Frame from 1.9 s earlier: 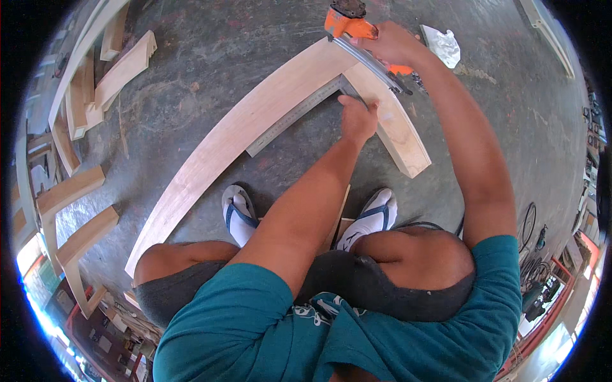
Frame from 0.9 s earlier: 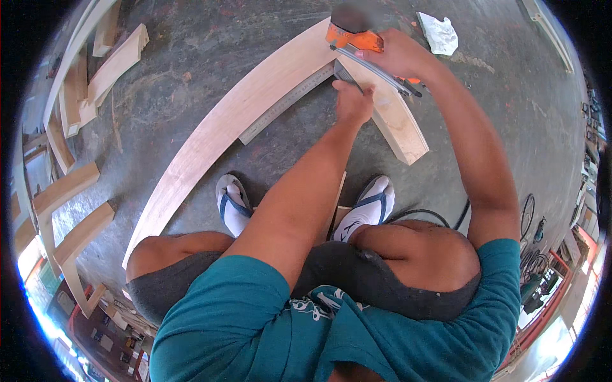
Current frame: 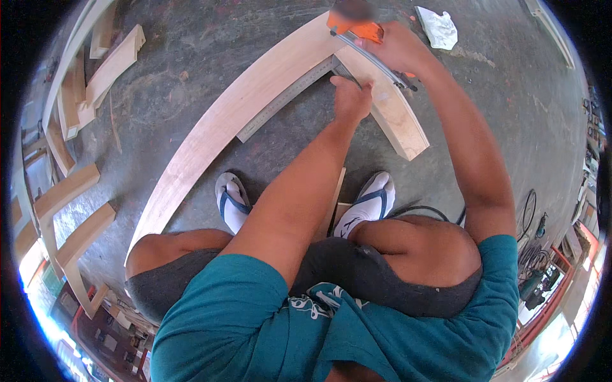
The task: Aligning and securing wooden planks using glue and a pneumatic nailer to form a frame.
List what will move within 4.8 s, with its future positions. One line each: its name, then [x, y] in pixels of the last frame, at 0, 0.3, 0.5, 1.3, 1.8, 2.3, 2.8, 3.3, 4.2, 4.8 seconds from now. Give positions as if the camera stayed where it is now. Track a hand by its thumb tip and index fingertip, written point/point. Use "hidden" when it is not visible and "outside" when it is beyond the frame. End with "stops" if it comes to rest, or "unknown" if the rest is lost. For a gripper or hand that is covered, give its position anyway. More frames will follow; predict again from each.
orange pneumatic nailer: [363, 36] [369, 30] [418, 39] [451, 94] [447, 103] stops
steel try square: [301, 84] [303, 84] [300, 85] [326, 120] stops
wooden frame with two legs: [234, 109] [236, 108] [232, 111] [263, 69] [263, 69] [212, 139] [216, 136] [213, 137] [200, 152] [162, 112]
left hand: [371, 84]/[345, 83] [371, 84]/[345, 82] [369, 82]/[344, 81] [310, 122]/[301, 110] [225, 92]/[213, 90] [225, 110]/[219, 115] [221, 120]/[212, 110] [218, 118]/[208, 110] [197, 144]/[196, 142] [149, 108]/[141, 99]
right hand: [360, 44]/[375, 38] [367, 38]/[384, 36] [411, 51]/[425, 49] [414, 75]/[427, 57] [389, 49]/[383, 11] [293, 87]/[271, 52] [324, 83]/[309, 49] [327, 77]/[311, 47] [355, 60]/[373, 18] outside

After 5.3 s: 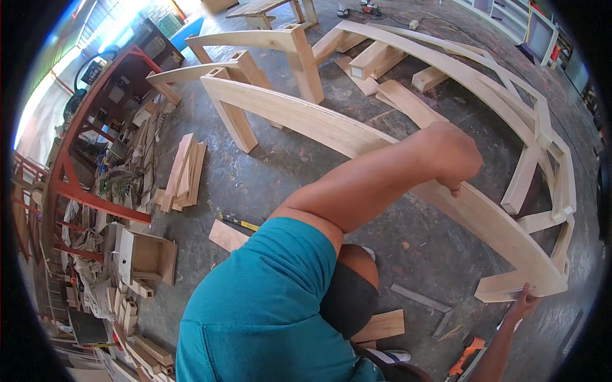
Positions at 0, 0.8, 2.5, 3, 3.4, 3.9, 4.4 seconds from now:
wooden frame with two legs: [378, 148] [379, 162] [389, 176] [361, 163] [353, 146] [314, 130] [266, 111]
left hand: [451, 192]/[451, 178] [385, 160]/[381, 144] [321, 134]/[309, 126] [285, 120]/[268, 113] [345, 138]/[348, 123] [361, 167]/[351, 147] [267, 119]/[255, 107]
right hand: [529, 285]/[535, 285] [506, 268]/[521, 269] [473, 257]/[487, 251] [439, 254]/[456, 237] [414, 241]/[445, 204] [411, 243]/[439, 207] [404, 253]/[427, 221]

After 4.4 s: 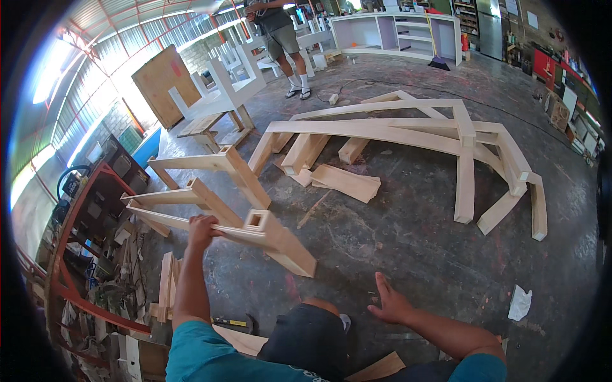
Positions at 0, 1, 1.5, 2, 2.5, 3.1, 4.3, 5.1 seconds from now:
wooden frame with two legs: [220, 231] [199, 234] [187, 227] [168, 216] [165, 214] stops
left hand: [227, 234]/[215, 226] [246, 241]/[236, 226] [224, 231]/[216, 218] [194, 216]/[187, 208] [196, 220]/[185, 208] [311, 189]/[304, 154] [386, 306]/[398, 301] [374, 293]/[381, 289]
right hand: [371, 306]/[381, 273] [366, 308]/[374, 275] [366, 314]/[373, 282] [375, 321]/[381, 289] [386, 321]/[394, 291] [384, 328]/[391, 297] [451, 331]/[466, 309] [441, 322]/[451, 300]

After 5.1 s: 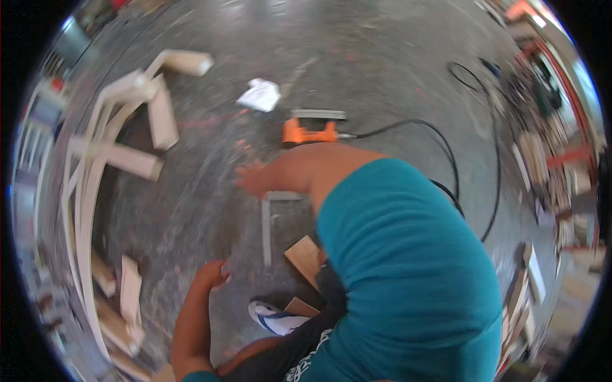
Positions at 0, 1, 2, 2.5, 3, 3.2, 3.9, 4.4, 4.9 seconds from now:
left hand: [230, 272]/[227, 261] [230, 264]/[233, 261] [221, 250]/[218, 246] [288, 356]/[286, 354] outside outside [530, 346]/[523, 339] [541, 288]/[535, 278] [545, 319]/[540, 313]
right hand: [265, 194]/[241, 182] [279, 187]/[259, 173] [272, 181]/[253, 166] [269, 143]/[264, 136] [133, 104]/[130, 113] [65, 157]/[76, 157] [173, 302]/[189, 289] [248, 369]/[245, 361] outside

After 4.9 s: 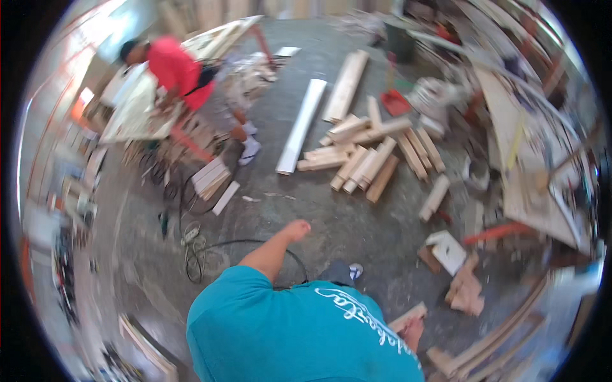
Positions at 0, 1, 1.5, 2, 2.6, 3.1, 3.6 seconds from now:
left hand: [309, 228]/[307, 228] [344, 131]/[343, 134] [452, 108]/[455, 108] [494, 114]/[489, 112] [494, 113]/[488, 111] [485, 117]/[484, 115] [453, 181]/[450, 182]
right hand: [411, 319]/[411, 316] [499, 242]/[495, 246] [505, 219]/[505, 233] [505, 213]/[507, 227] [508, 209]/[509, 226] [429, 203]/[425, 217] [316, 210]/[313, 213]

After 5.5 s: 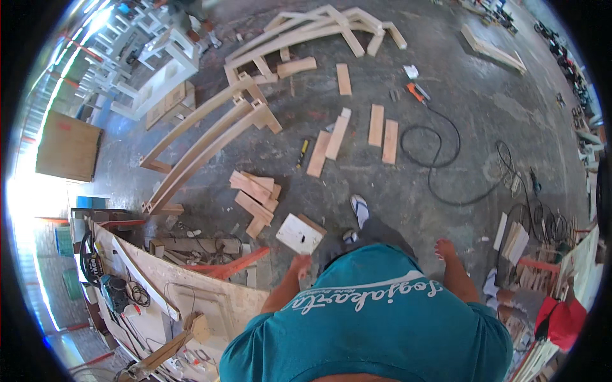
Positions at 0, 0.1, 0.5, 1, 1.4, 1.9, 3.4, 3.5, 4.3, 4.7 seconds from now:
left hand: [304, 258]/[307, 261] [304, 272]/[304, 274] [291, 232]/[295, 232] [302, 267]/[303, 264] [312, 210]/[312, 211] [390, 240]/[388, 236] [462, 233]/[458, 231] [461, 232]/[457, 231] [496, 249]/[492, 247] [506, 271]/[503, 269]
right hand: [430, 246]/[430, 244] [420, 225]/[419, 223] [389, 204]/[387, 203] [399, 247]/[399, 248] [397, 297]/[394, 301] [406, 313]/[403, 313] [393, 320]/[386, 319] [397, 319]/[390, 319] [433, 315]/[427, 314] [432, 306]/[428, 303]

